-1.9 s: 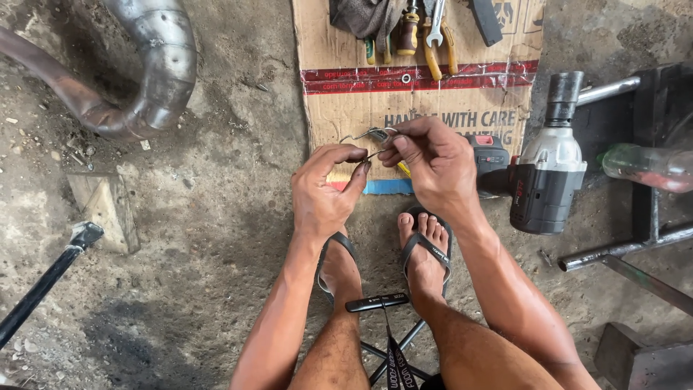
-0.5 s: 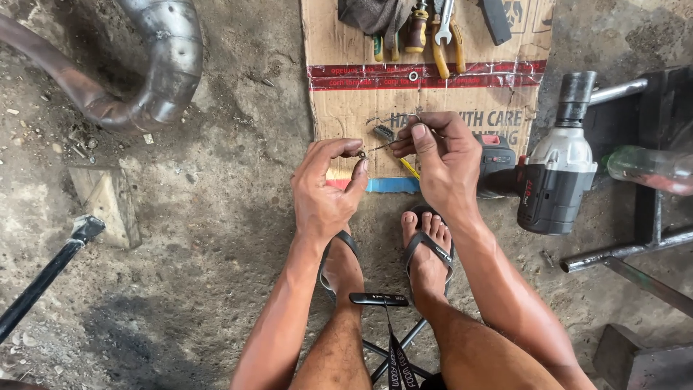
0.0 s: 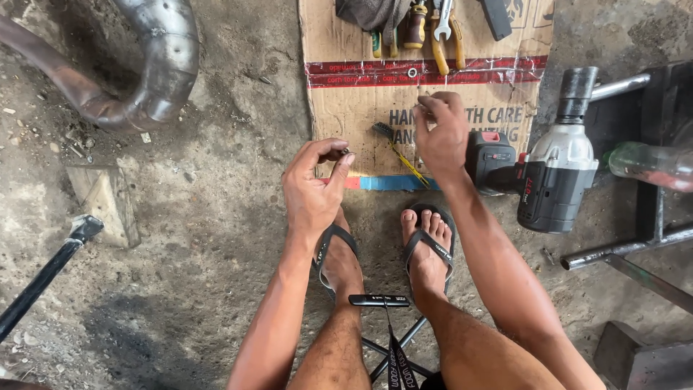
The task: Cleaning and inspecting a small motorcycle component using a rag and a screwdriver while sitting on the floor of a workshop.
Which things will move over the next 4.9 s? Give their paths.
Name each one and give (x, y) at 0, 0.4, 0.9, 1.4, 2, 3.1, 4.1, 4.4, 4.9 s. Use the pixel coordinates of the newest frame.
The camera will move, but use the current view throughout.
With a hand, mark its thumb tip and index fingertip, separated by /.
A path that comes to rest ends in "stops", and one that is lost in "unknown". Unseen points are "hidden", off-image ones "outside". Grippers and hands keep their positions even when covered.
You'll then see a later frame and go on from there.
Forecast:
yellow-handled wire brush: (403, 158) (397, 149) (378, 157) (382, 156) (397, 140) (401, 135) stops
small round metal fitting: (345, 152) (347, 156) (345, 157) (344, 157) (348, 152) (365, 173) (375, 170) (375, 169) (374, 174)
left hand: (349, 159)/(345, 146) (350, 159)/(344, 150) (348, 155)/(342, 149) (348, 154)/(345, 152) (351, 154)/(349, 146) (366, 170)/(369, 179) (335, 161)/(355, 173) (374, 176)/(375, 157) (374, 173)/(372, 178)
right hand: (414, 110)/(416, 101) (397, 152)/(407, 153) (387, 158)/(383, 151) (392, 154)/(391, 150) (396, 144)/(398, 137) (374, 177)/(367, 170) (380, 174)/(376, 169) (382, 168)/(377, 167) (379, 168)/(376, 184)

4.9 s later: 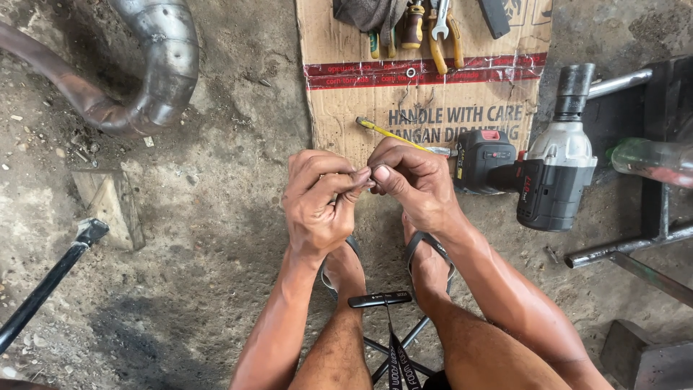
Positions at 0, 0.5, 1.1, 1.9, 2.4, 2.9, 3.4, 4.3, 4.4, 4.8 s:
yellow-handled wire brush: (396, 138) (396, 138) (392, 136) (379, 154) (386, 156) (387, 158) (388, 158) (383, 168) (381, 165) (386, 157)
small round metal fitting: (369, 174) (369, 170) (335, 166) (355, 158) (351, 162) (353, 166) (355, 165) (354, 171) (352, 169) (349, 168)
left hand: (370, 173)/(367, 179) (372, 176)/(371, 162) (335, 167)/(336, 164) (352, 157)/(352, 154) (346, 158)/(349, 160) (348, 160)/(350, 165) (348, 160)/(353, 163) (349, 163)/(351, 167) (347, 164)/(350, 165) (341, 163)/(344, 166)
right hand: (374, 169)/(373, 184) (374, 163)/(373, 181) (388, 143)/(390, 131) (388, 151)/(387, 154) (397, 149)/(402, 155) (398, 151)/(406, 156) (396, 154)/(404, 157) (394, 162)/(402, 163) (391, 158)/(399, 159) (397, 151)/(405, 152)

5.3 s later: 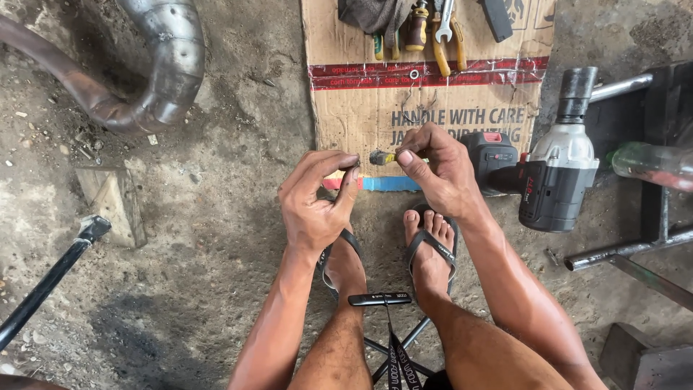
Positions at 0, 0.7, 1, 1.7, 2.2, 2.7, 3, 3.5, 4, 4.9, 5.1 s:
yellow-handled wire brush: (394, 157) (387, 160) (383, 165) (394, 155) (384, 160) (385, 160) (378, 165) (376, 161) (375, 164) (386, 170) (384, 169)
small round metal fitting: (357, 164) (357, 166) (356, 167) (356, 163) (357, 164) (358, 164) (354, 167) (349, 162) (351, 163) (379, 166) (373, 164)
left hand: (355, 164)/(354, 159) (354, 165)/(358, 159) (355, 169)/(358, 161) (356, 167)/(355, 158) (355, 166)/(355, 160) (356, 169)/(352, 161) (354, 171)/(352, 162) (348, 167)/(347, 153) (352, 166)/(350, 154) (384, 171)/(379, 165) (373, 168)/(376, 159)
right hand: (406, 152)/(409, 159) (395, 156)/(402, 157) (390, 162)/(397, 162) (403, 151)/(407, 156) (396, 155)/(399, 159) (394, 155)/(398, 161) (389, 159)/(393, 164) (387, 158)/(391, 162) (387, 162)/(391, 166) (404, 170)/(407, 179) (407, 169)/(406, 173)

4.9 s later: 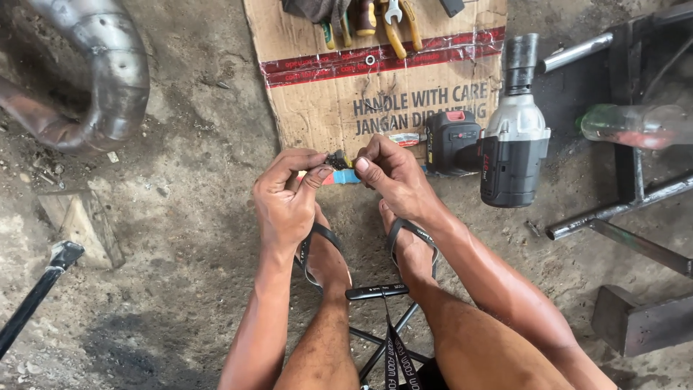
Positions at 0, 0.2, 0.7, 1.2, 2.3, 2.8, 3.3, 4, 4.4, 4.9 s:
yellow-handled wire brush: (350, 163) (347, 162) (354, 161) (351, 158) (381, 109) stops
small round metal fitting: (328, 161) (324, 160) (337, 157) (333, 156) (384, 163) (371, 169) (320, 138) (324, 97) hidden hidden
slim dark metal pin: hidden hidden hidden hidden (536, 227) (440, 215) (374, 166) (376, 148) (375, 155) (383, 145)
left hand: (334, 166)/(328, 160) (326, 164)/(327, 154) (337, 163)/(331, 154) (333, 159)/(330, 154) (386, 168)/(381, 160) (371, 173)/(368, 164) (325, 141)/(321, 136) (333, 96)/(330, 88) (409, 31)/(408, 23) outside
right hand: (360, 162)/(365, 170) (361, 161)/(363, 165) (373, 161)/(375, 168) (371, 155)/(370, 161) (533, 229)/(535, 229) (443, 212)/(437, 212) (379, 156)/(379, 154) (381, 143)/(382, 138) (379, 149)/(380, 146) (389, 140)/(391, 138)

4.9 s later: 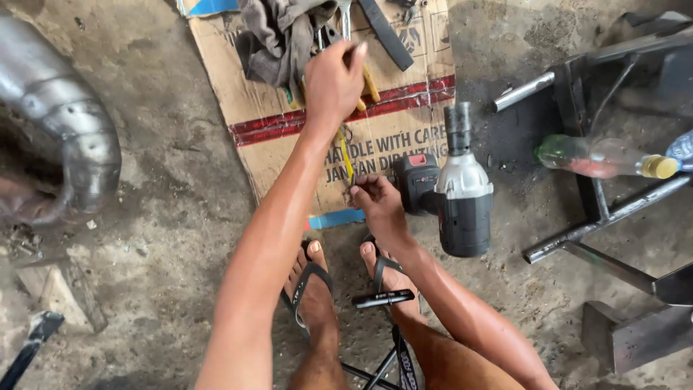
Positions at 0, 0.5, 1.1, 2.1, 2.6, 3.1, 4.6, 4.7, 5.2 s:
yellow-handled wire brush: (346, 158) (346, 158) (344, 150) (315, 190) (333, 196) (328, 200) stops
slim dark metal pin: (350, 193) (321, 181) (285, 188) (289, 189) (291, 184) (296, 192) (293, 194) stops
left hand: (364, 48)/(366, 55) (306, 190)/(308, 174) (275, 197)/(277, 189) (285, 198)/(289, 187) (284, 195)/(287, 184) (287, 200)/(290, 189) (280, 202)/(289, 198) stops
right hand: (355, 188)/(357, 185) (325, 189)/(333, 178) (342, 164)/(354, 152) (324, 190)/(328, 194) (340, 198)/(341, 201) (336, 204)/(339, 212) (330, 202)/(333, 207) (333, 205)/(337, 211) (330, 200)/(335, 203)

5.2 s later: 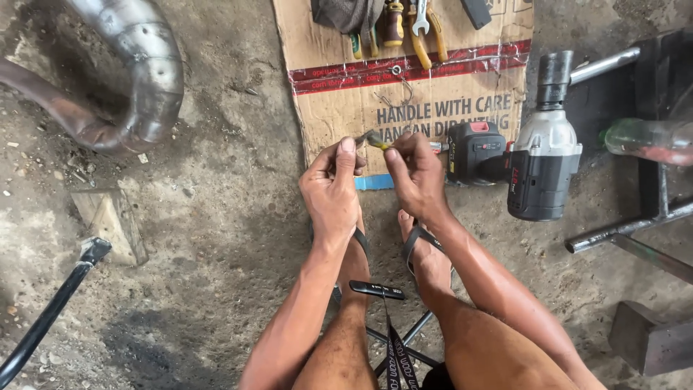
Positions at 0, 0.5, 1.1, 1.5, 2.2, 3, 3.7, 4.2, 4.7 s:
yellow-handled wire brush: (388, 147) (397, 145) (399, 145) (392, 147) (389, 147) (408, 128) (400, 132) (400, 145) (401, 153)
slim dark metal pin: (360, 140) (359, 147) (365, 151) (364, 150) (361, 140) (370, 148) (365, 148) (360, 145) (373, 147)
left hand: (349, 144)/(359, 143) (352, 154)/(361, 130) (356, 159)/(361, 140) (352, 159)/(354, 146) (354, 153)/(353, 144) (358, 157)/(353, 143) (366, 161)/(360, 144) (359, 156)/(357, 151) (369, 158)/(370, 152)
right hand: (394, 151)/(396, 156) (405, 149)/(404, 158) (407, 149)/(406, 149) (400, 152)/(404, 146) (393, 155)/(400, 163) (397, 138)/(412, 127) (405, 141)/(410, 136) (406, 149)/(411, 145) (409, 156)/(412, 156)

